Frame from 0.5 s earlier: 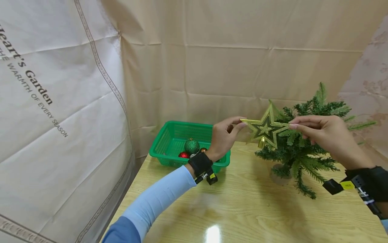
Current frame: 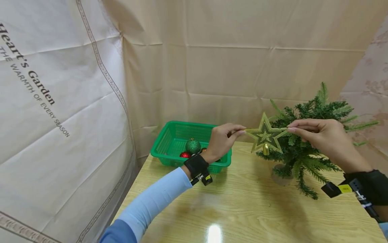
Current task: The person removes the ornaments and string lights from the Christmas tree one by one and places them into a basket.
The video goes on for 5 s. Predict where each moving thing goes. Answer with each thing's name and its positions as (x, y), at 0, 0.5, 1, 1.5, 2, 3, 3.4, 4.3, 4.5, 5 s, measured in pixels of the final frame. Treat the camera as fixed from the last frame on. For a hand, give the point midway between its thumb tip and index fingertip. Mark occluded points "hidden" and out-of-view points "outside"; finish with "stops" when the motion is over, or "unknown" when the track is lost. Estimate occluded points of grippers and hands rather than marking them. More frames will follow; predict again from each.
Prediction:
gold star tree topper: (266, 136) (254, 133) (239, 132) (235, 131) (231, 132) (216, 138) (209, 139) (201, 143) (198, 143) (194, 146)
left hand: (245, 131) (233, 131) (222, 131) (218, 132) (215, 132) (201, 137) (196, 139) (187, 142) (185, 143) (180, 145)
right hand: (293, 130) (287, 137) (239, 173) (224, 167) stops

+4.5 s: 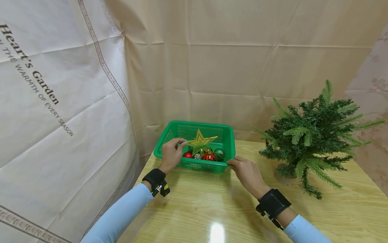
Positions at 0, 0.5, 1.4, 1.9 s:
gold star tree topper: (200, 142) (196, 145) (190, 150) (185, 154)
left hand: (187, 142) (182, 144) (179, 144) (178, 144)

